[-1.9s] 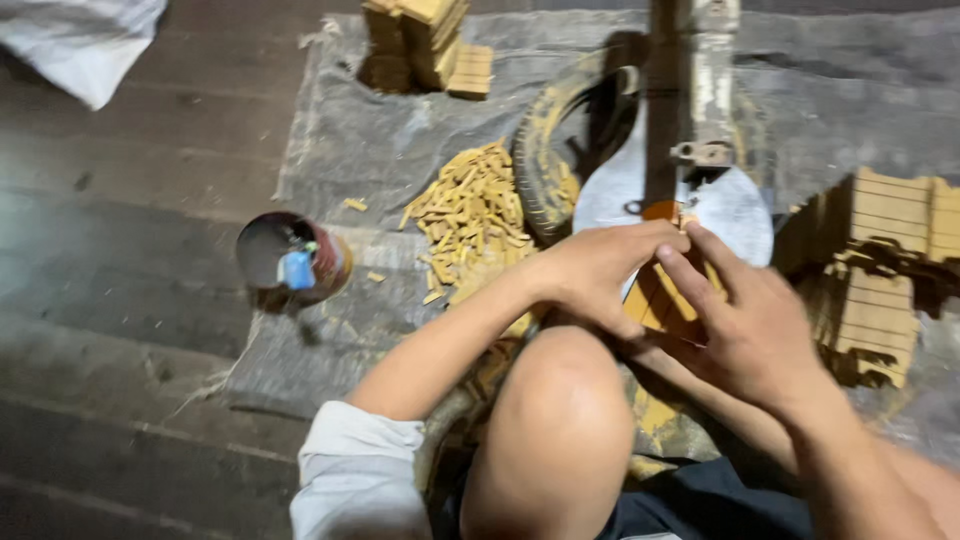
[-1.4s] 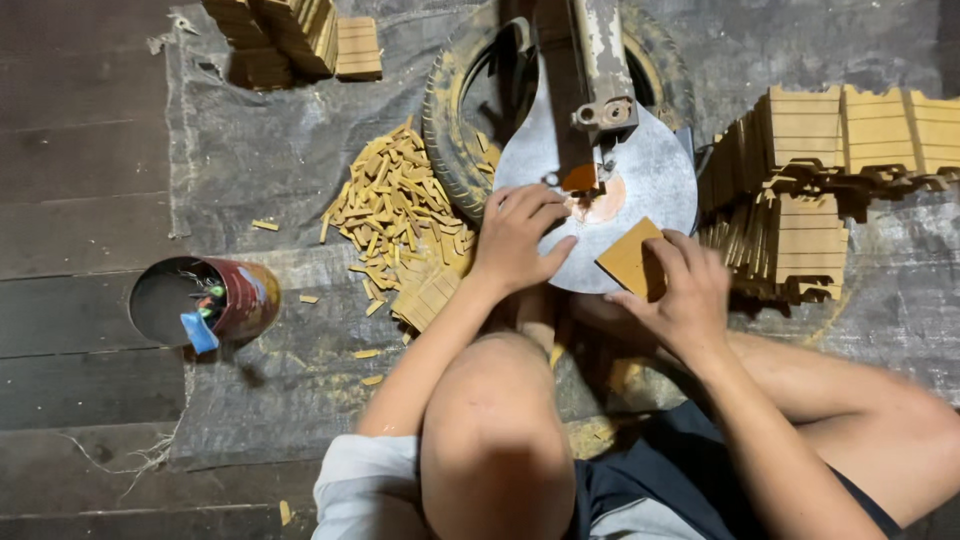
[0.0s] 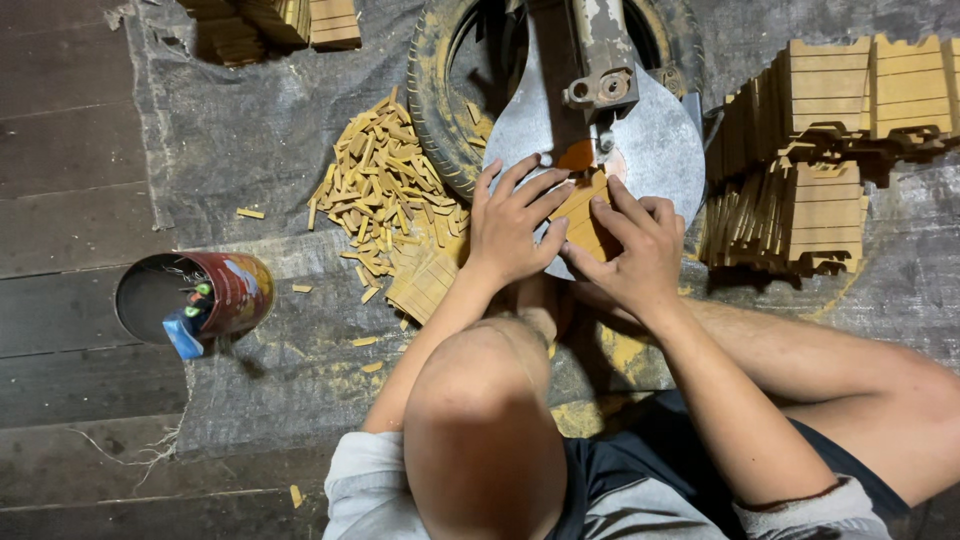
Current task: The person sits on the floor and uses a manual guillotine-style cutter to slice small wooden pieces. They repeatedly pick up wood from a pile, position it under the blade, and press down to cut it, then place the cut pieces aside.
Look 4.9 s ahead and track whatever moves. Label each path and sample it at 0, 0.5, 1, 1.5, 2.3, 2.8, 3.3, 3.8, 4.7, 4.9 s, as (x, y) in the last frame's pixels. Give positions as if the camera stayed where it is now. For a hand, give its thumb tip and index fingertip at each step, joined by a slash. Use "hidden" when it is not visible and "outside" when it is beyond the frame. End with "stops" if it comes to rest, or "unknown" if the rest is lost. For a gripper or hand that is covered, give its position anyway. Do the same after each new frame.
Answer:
lined wooden tile: (583, 218) (584, 215) (588, 212) (596, 209) (619, 193) (621, 189) (622, 184) (621, 180) (621, 174) (620, 171)
left hand: (565, 218)/(572, 190) (566, 216)/(572, 189) (571, 217)/(573, 190) (573, 221)/(575, 192) (600, 231)/(577, 178) (601, 228)/(578, 179) (600, 224)/(579, 178) (599, 220)/(577, 176) (600, 212)/(579, 169) (598, 211)/(579, 167)
right hand: (564, 244)/(593, 206) (567, 243)/(593, 203) (574, 242)/(594, 202) (586, 241)/(598, 198) (610, 233)/(609, 184) (606, 226)/(609, 177) (605, 222)/(607, 174) (603, 218)/(607, 170) (603, 211)/(605, 163) (603, 209)/(609, 164)

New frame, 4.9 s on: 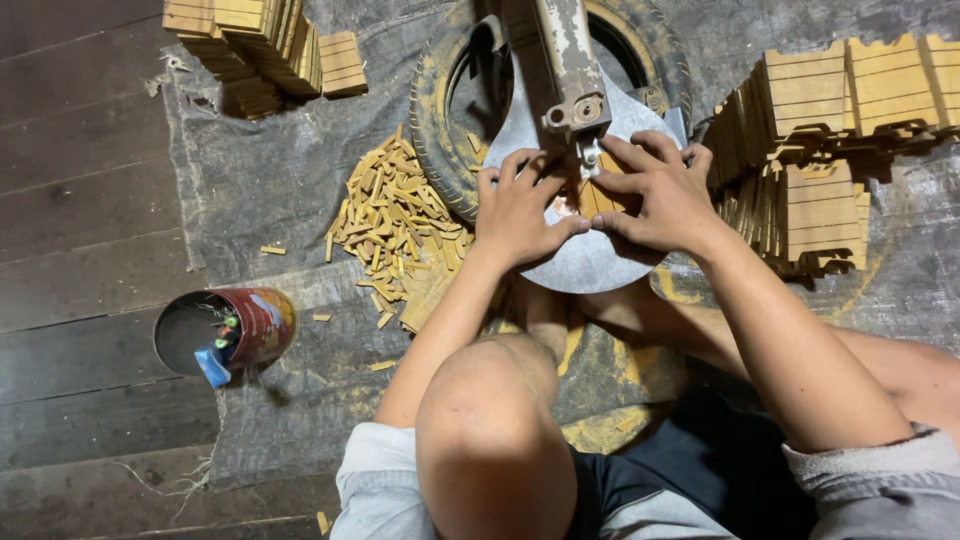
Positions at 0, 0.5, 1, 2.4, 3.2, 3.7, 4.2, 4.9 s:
lined wooden tile: (606, 186) (608, 181) (608, 176) (606, 152) (613, 150) (606, 143) (616, 131) (650, 145)
left hand: (587, 225)/(567, 184) (586, 220)/(568, 177) (586, 215)/(560, 186) (560, 183)/(548, 177) (555, 185)/(537, 176) (552, 184)/(535, 175) (545, 182)/(542, 163) (417, 174)/(409, 165)
right hand: (593, 222)/(595, 180) (594, 218)/(592, 174) (593, 213)/(594, 171) (599, 184)/(596, 161) (597, 171)/(598, 137) (598, 171)/(597, 138) (596, 155)/(597, 129) (669, 176)/(663, 139)

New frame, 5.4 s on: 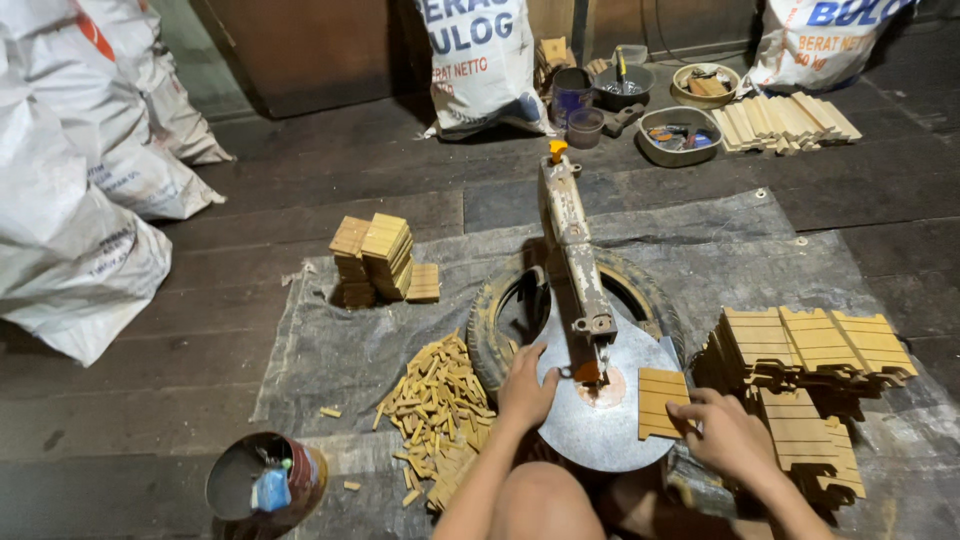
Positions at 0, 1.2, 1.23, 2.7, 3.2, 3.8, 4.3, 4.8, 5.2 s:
lined wooden tile: (663, 403) (635, 407) (633, 410) (605, 410) (605, 410) (604, 409) (604, 407) (607, 405) (613, 400)
left hand: (555, 367)/(545, 344) (558, 386)/(538, 349) (558, 387)/(538, 351) (588, 417)/(588, 388) (587, 416)/(588, 388) (587, 414)/(587, 386) stops
right hand: (695, 439)/(669, 412) (627, 444)/(648, 424) (626, 445)/(646, 426) (594, 439)/(612, 408) (594, 438)/(610, 409) (596, 433)/(608, 407) (597, 432)/(608, 405) (605, 430)/(609, 404) (614, 426)/(613, 397)

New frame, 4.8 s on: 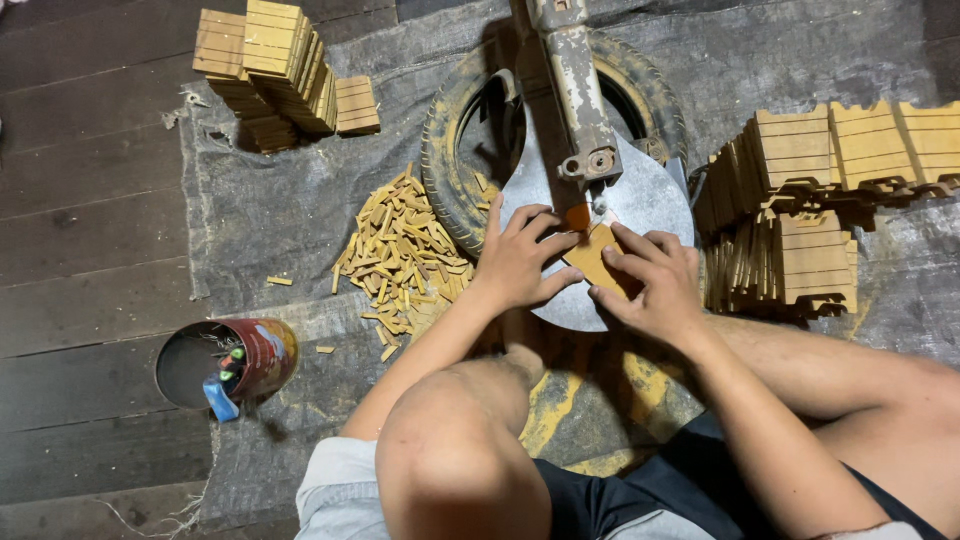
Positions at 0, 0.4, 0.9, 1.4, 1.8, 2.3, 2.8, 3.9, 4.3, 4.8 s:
lined wooden tile: (602, 262) (608, 255) (615, 241) (616, 238) (616, 234) (617, 229) (614, 225) (614, 223) (623, 203) (619, 204)
left hand: (585, 276)/(575, 241) (580, 266)/(576, 242) (596, 270)/(577, 223) (600, 266)/(581, 219) (596, 263)/(579, 216) (596, 258)/(575, 221) (594, 254)/(579, 210) (594, 252)/(577, 206) (597, 250)/(571, 214) (577, 234)/(557, 221)
right hand: (598, 291)/(604, 260) (609, 285)/(609, 252) (626, 271)/(612, 239) (608, 261)/(607, 231) (607, 257)/(608, 228) (606, 252)/(607, 224) (607, 249)/(607, 220) (604, 247)/(609, 221) (609, 232)/(608, 216) (617, 209)/(615, 192)

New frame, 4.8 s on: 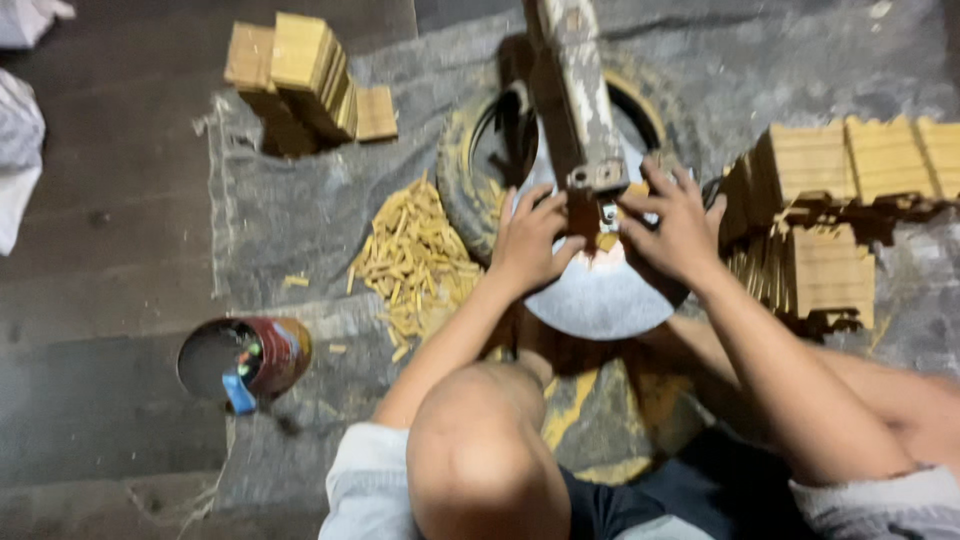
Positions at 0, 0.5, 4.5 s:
lined wooden tile: (627, 214) (627, 210) (825, 272)
left hand: (584, 244)/(565, 231) (586, 241)/(564, 232) (405, 131)/(366, 127)

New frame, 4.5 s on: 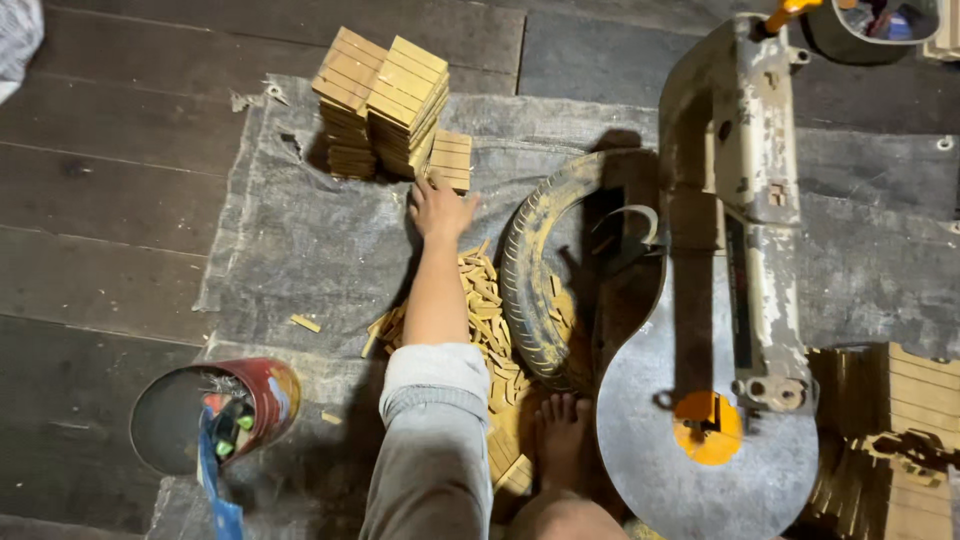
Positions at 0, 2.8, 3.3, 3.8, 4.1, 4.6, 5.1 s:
lined wooden tile: hidden (459, 440) outside (748, 512) (718, 501) (718, 496) (715, 491)
left hand: (478, 196)/(434, 175) (454, 451)/(446, 453) outside (694, 528)/(687, 457) (700, 516)/(702, 469) (698, 512)/(707, 465) (698, 508)/(705, 461)

